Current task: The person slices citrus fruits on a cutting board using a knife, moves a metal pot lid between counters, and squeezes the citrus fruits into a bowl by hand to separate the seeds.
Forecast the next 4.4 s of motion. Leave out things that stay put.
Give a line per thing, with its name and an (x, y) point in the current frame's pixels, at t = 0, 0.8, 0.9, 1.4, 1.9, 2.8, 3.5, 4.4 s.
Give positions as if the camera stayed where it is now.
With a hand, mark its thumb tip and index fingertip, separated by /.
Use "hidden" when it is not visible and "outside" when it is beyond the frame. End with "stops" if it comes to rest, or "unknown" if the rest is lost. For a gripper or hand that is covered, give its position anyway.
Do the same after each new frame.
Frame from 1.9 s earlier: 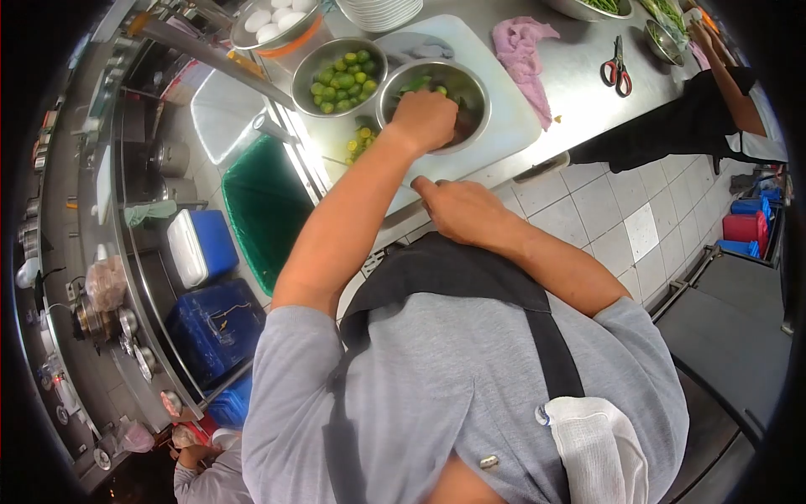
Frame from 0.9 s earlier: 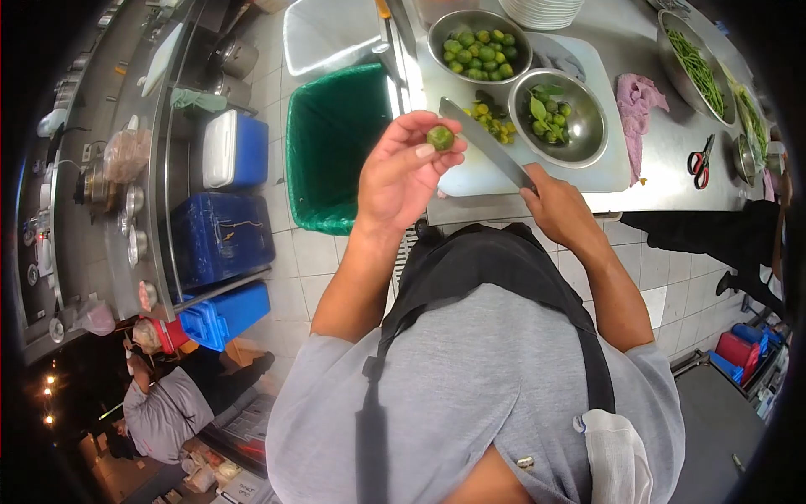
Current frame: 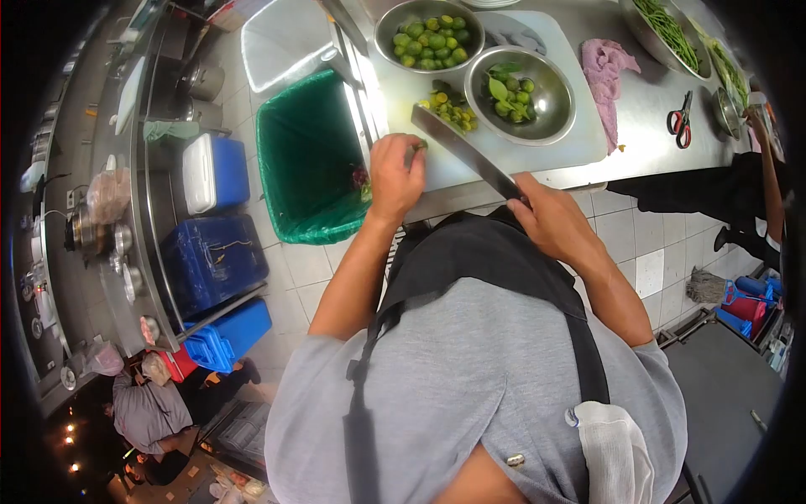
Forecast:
kitchen knife: (471, 154) (456, 145) (456, 142) (477, 167) (472, 161) (455, 143) (460, 160) (454, 147)
small green citrus fruit: (419, 146) (399, 128) (383, 86) hidden hidden hidden hidden hidden
small green citrus fruit: hidden hidden hidden hidden (506, 79) (426, 154) (419, 149) (388, 41)
left hand: (421, 152)/(418, 143) (405, 134)/(392, 126) (388, 93)/(372, 85) (534, 104)/(534, 99) (500, 84)/(511, 58) (429, 163)/(425, 152) (424, 155)/(418, 148) (395, 45)/(382, 37)
right hand: (514, 204)/(517, 184) (496, 185)/(501, 172) (496, 188)/(501, 175) (500, 194)/(500, 181) (501, 194)/(498, 178) (497, 188)/(502, 172) (508, 205)/(510, 188) (498, 191)/(503, 179)

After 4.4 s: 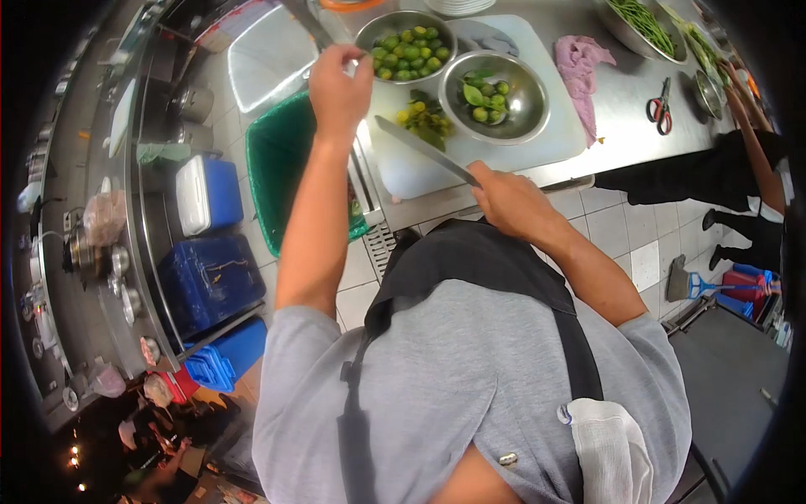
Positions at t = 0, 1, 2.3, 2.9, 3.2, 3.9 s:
kitchen knife: (432, 152) (455, 168) (442, 162) (422, 150) (436, 148) (453, 165)
small green citrus fruit: hidden (507, 87) (402, 152) (402, 155) (355, 75) hidden
left hand: (369, 59)/(357, 52) (505, 96)/(497, 85) (405, 158)/(399, 150) (403, 159)/(396, 150) (361, 80)/(351, 78) (488, 120)/(491, 118)
right hand: (477, 191)/(481, 180) (487, 195)/(483, 183) (488, 204)/(490, 186) (467, 187)/(470, 174) (481, 188)/(483, 176) (488, 201)/(480, 182)

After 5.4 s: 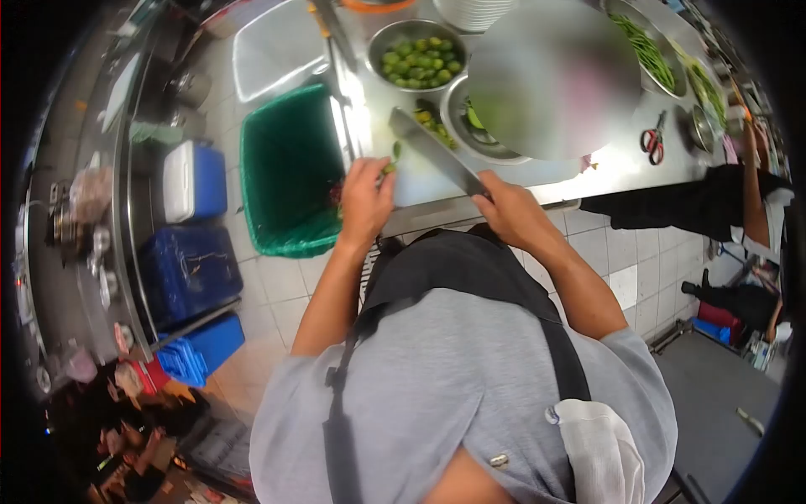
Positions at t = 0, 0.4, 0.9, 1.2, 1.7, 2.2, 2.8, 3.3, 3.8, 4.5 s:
kitchen knife: (441, 156) (428, 169) (422, 169) (431, 156) (440, 162) (459, 181) (432, 186) (433, 150) (430, 156) (421, 162)
small green citrus fruit: hidden hidden hidden hidden hidden hidden (419, 125) (396, 158) stops
left hand: (392, 174)/(387, 159) (395, 169)/(389, 160) (394, 168)/(388, 160) (377, 164)/(371, 155) (438, 53)/(435, 44) (509, 117)/(509, 106) (420, 141)/(409, 103) (401, 164)/(394, 148) (397, 165)/(393, 156) (397, 166)/(393, 155)
right hand: (477, 198)/(480, 181) (471, 214)/(474, 195) (461, 210)/(464, 194) (473, 198)/(476, 182) (478, 203)/(479, 191) (482, 207)/(478, 191) (463, 211)/(464, 193) (472, 190)/(476, 174) (470, 196)/(476, 182) (463, 205)/(467, 191)

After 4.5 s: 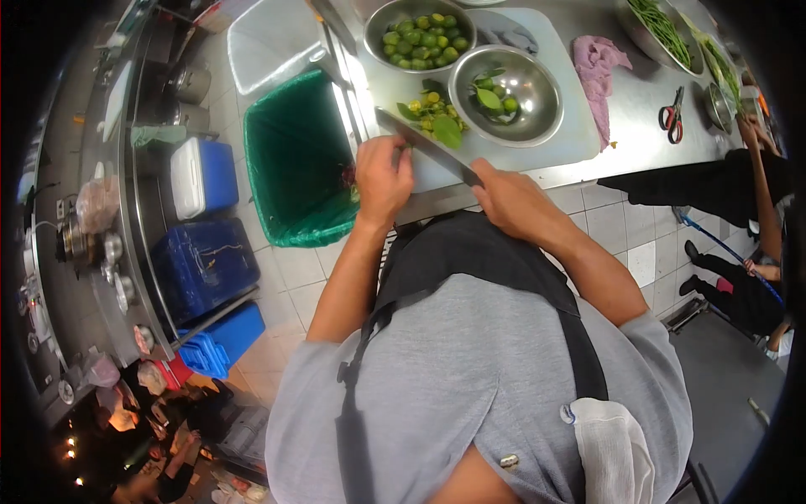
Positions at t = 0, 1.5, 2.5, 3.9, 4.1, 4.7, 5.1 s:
kitchen knife: (432, 149) (475, 164) (440, 137) (456, 155) (470, 170) (460, 164) (446, 129)
small green citrus fruit: hidden (530, 79) (403, 146) hidden hidden hidden hidden
small green citrus fruit: hidden hidden hidden hidden hidden (474, 80) (403, 145)
left hand: (407, 152)/(402, 142) (524, 83)/(529, 65) (406, 152)/(399, 141) (460, 43)/(454, 33) (502, 113)/(496, 106) (477, 98)/(472, 72) (408, 152)/(402, 140)
right hand: (479, 192)/(483, 177) (507, 213)/(502, 189) (483, 183)/(487, 165) (490, 195)/(495, 180) (491, 198)/(492, 181) (494, 194)/(491, 179) (492, 177)/(495, 158)

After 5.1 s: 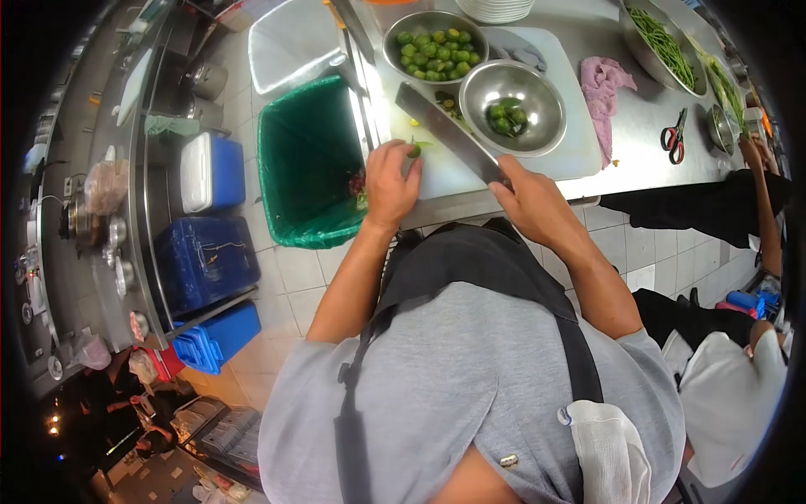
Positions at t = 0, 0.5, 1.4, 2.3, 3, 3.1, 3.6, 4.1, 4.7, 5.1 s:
kitchen knife: (455, 137) (455, 156) (454, 152) (477, 166) (455, 158) (459, 162) (440, 151) (457, 163) (470, 171) (463, 137)
small green citrus fruit: (413, 151) (414, 150) (385, 89) hidden hidden hidden hidden hidden hidden hidden
small green citrus fruit: hidden hidden hidden (498, 83) (414, 151) (414, 148) (405, 149) hidden hidden hidden
small green citrus fruit: hidden hidden hidden hidden hidden hidden hidden hidden (506, 97) (414, 156)
left hand: (417, 158)/(413, 146) (413, 158)/(409, 147) (384, 95)/(373, 87) (496, 96)/(495, 74) (414, 159)/(412, 148) (415, 156)/(411, 148) (405, 152)/(396, 144) (495, 76)/(494, 67) (492, 107)/(499, 85) (415, 163)/(414, 146)
right hand: (496, 185)/(500, 167) (500, 203)/(503, 185) (496, 197)/(497, 183) (504, 198)/(503, 183) (500, 202)/(501, 184) (505, 209)/(505, 189) (483, 191)/(485, 176) (493, 201)/(491, 189) (495, 202)/(495, 187) (498, 190)/(506, 177)

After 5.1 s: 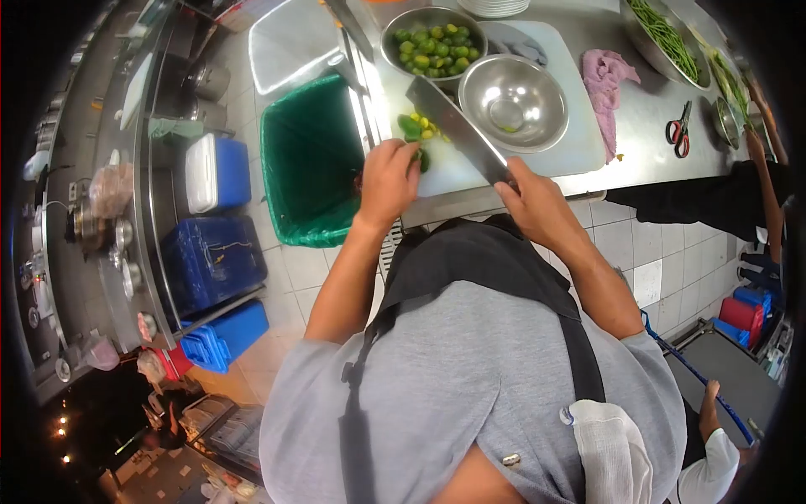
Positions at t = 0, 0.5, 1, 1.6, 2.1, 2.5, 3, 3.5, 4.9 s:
kitchen knife: (462, 134) (456, 167) (461, 170) (453, 161) (458, 160) (495, 149) (465, 164) (458, 165) (525, 186)
small green citrus fruit: (414, 154) (413, 158) (411, 158) (409, 162) (421, 33) hidden hidden hidden hidden
left hand: (416, 160)/(414, 143) (416, 163)/(408, 150) (414, 164)/(407, 153) (406, 170)/(399, 157) (421, 34)/(410, 24) (411, 142)/(410, 126) (413, 155)/(404, 147) (412, 154)/(405, 144) (477, 135)/(470, 97)
right hand: (499, 186)/(507, 173) (505, 212)/(503, 191) (512, 216)/(509, 193) (495, 203)/(497, 187) (506, 209)/(505, 189) (533, 212)/(536, 193) (508, 212)/(509, 192) (506, 213)/(507, 193) (561, 243)/(561, 220)

